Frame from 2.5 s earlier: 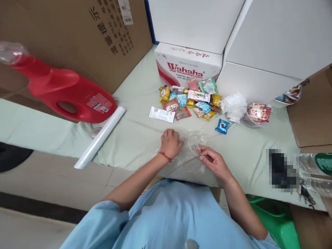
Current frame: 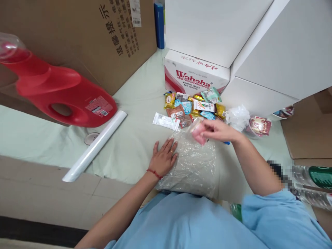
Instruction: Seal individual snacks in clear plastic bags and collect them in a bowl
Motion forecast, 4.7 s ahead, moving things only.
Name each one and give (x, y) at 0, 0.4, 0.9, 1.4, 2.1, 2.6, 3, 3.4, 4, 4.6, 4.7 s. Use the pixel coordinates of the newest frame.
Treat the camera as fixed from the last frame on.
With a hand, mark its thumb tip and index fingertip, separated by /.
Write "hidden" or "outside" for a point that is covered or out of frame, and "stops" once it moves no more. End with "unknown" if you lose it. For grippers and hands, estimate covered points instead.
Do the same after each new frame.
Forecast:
clear plastic bag: (191, 163) (192, 167) (191, 165) (191, 164) (191, 164) (189, 165) (190, 164) (192, 156) (193, 151) (190, 151) (189, 151)
pink snack packet: (197, 115) (187, 159) (187, 159) hidden hidden hidden hidden hidden hidden hidden hidden
cream and pink snack packet: (203, 121) (203, 121) (204, 116) (184, 161) (184, 157) (187, 159) (195, 161) (195, 161) (195, 161) (190, 158) (190, 158)
left hand: (176, 154)/(179, 143) (174, 154)/(178, 143) (175, 154)/(178, 143) (175, 154)/(178, 143) (175, 154)/(178, 143) (177, 154)/(179, 142) (163, 168)/(174, 158) (166, 169)/(167, 169) (173, 145)/(170, 151) (167, 157)/(170, 153) (184, 167)/(188, 163)

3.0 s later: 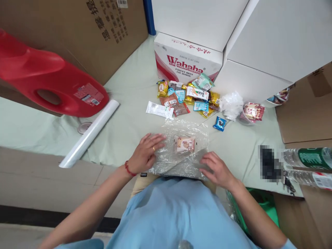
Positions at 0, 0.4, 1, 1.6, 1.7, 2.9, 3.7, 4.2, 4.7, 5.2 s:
clear plastic bag: (183, 149) (186, 142) (186, 138) (184, 138) (183, 138) (178, 141) (189, 143) (191, 145) (178, 141) (178, 139)
cream and pink snack packet: (185, 145) (185, 145) (185, 145) (182, 142) (182, 142) (179, 143) (182, 143) (184, 141) (178, 141) (178, 139)
left hand: (156, 153)/(168, 144) (159, 153)/(161, 154) (167, 133)/(164, 138) (158, 141)/(161, 138) (175, 151)/(179, 146) (165, 137)/(166, 132) (176, 145)/(176, 146) (184, 154)/(189, 143) (182, 156)/(189, 149) (163, 164)/(168, 163)
right hand: (200, 169)/(196, 160) (206, 163)/(203, 164) (204, 137)/(203, 135) (187, 135)/(184, 137) (186, 136)/(184, 138) (184, 151)/(176, 144) (183, 151)/(176, 151) (203, 146)/(203, 140) (186, 137)/(184, 137) (176, 145)/(177, 134)

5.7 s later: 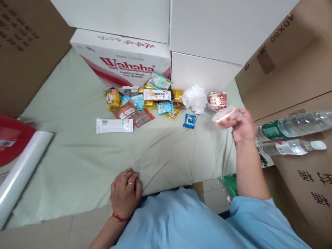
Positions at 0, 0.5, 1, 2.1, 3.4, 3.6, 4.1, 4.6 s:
clear plastic bag: (226, 118) (222, 99) (243, 96) stops
cream and pink snack packet: (226, 118) (222, 99) (243, 96) stops
clear plastic bag: hidden hidden hidden hidden (145, 125) (141, 125) (147, 131) (165, 154)
small wad of plastic bags: hidden hidden hidden hidden (184, 138) (194, 110) (190, 118) (190, 118)
left hand: (137, 178)/(139, 175) (137, 177)/(139, 174) (136, 177)/(138, 174) (136, 177)/(138, 175) (151, 146)/(150, 141) (146, 129)/(135, 124) (150, 133)/(149, 134) (152, 146)/(150, 158)
right hand: (235, 116)/(235, 110) (226, 92)/(225, 92) (237, 96)/(233, 97) (217, 107)/(215, 106) (187, 140)/(188, 136) (200, 116)/(202, 116) (195, 144)/(193, 146) (178, 144)/(178, 146)

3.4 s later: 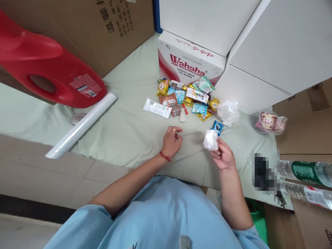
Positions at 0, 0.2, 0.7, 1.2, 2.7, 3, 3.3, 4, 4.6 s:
clear plastic bag: (183, 116) (180, 115) (183, 121) (195, 146) (197, 147) (198, 151) (199, 148) (187, 150) (191, 155)
small wad of plastic bags: (211, 140) (228, 119) (220, 125) stops
left hand: (181, 135)/(182, 131) (180, 120)/(174, 113) (184, 124)/(181, 125) (187, 135)/(179, 145) (200, 147)/(194, 149) (190, 139)/(186, 147) (200, 146)/(195, 149) (184, 137)/(181, 141) (176, 154)/(175, 151)
right hand: (216, 142)/(217, 139) (235, 126)/(235, 127) (219, 150)/(215, 150) (207, 142)/(204, 144) (201, 143)/(199, 142) (206, 145)/(204, 141) (202, 146)/(202, 141) (189, 155)/(191, 150) (205, 144)/(205, 147)

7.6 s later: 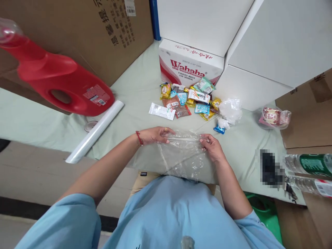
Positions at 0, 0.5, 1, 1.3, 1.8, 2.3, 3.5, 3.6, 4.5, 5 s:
clear plastic bag: (184, 152) (190, 150) (186, 149) (183, 146) (189, 154) (188, 149) (190, 138) (189, 138) (187, 143) (196, 143)
brown snack packet: (171, 103) (171, 103) (171, 103) (170, 104) (189, 141) (193, 144) (193, 144) (193, 143) (189, 143) (191, 140)
left hand: (171, 144)/(173, 136) (179, 150)/(182, 139) (171, 152)/(175, 137) (171, 157)/(174, 138) (173, 159)/(174, 137) (167, 157)/(171, 142) (164, 145)/(168, 141) (179, 152)/(189, 147) (171, 136)/(167, 135) (193, 153)/(197, 147)
right hand: (199, 140)/(200, 137) (202, 136)/(206, 133) (187, 112)/(188, 110) (178, 100)/(177, 101) (198, 138)/(199, 139) (204, 156)/(203, 152) (204, 130)/(203, 124) (197, 129)/(197, 119) (190, 151)/(182, 149) (209, 148)/(207, 144)

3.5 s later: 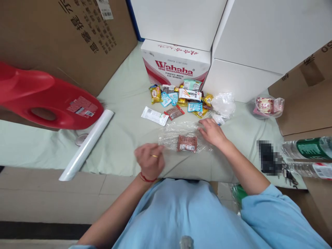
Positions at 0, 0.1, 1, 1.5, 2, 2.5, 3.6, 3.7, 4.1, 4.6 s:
clear plastic bag: (186, 138) (185, 138) (184, 143) (193, 143) (179, 140) (170, 146) (274, 103) stops
brown snack packet: (187, 143) (188, 144) (185, 143) (187, 140) (179, 140) (171, 146) (274, 103) stops
left hand: (159, 149)/(163, 144) (175, 155)/(185, 147) (166, 139)/(163, 138) (191, 153)/(194, 146) (185, 157)/(188, 153) (156, 162)/(159, 157) unknown
right hand: (199, 129)/(198, 123) (192, 129)/(191, 118) (187, 151)/(179, 150) (206, 147)/(204, 142) (182, 139)/(181, 140) (164, 155)/(168, 145) (280, 84)/(274, 92) unknown

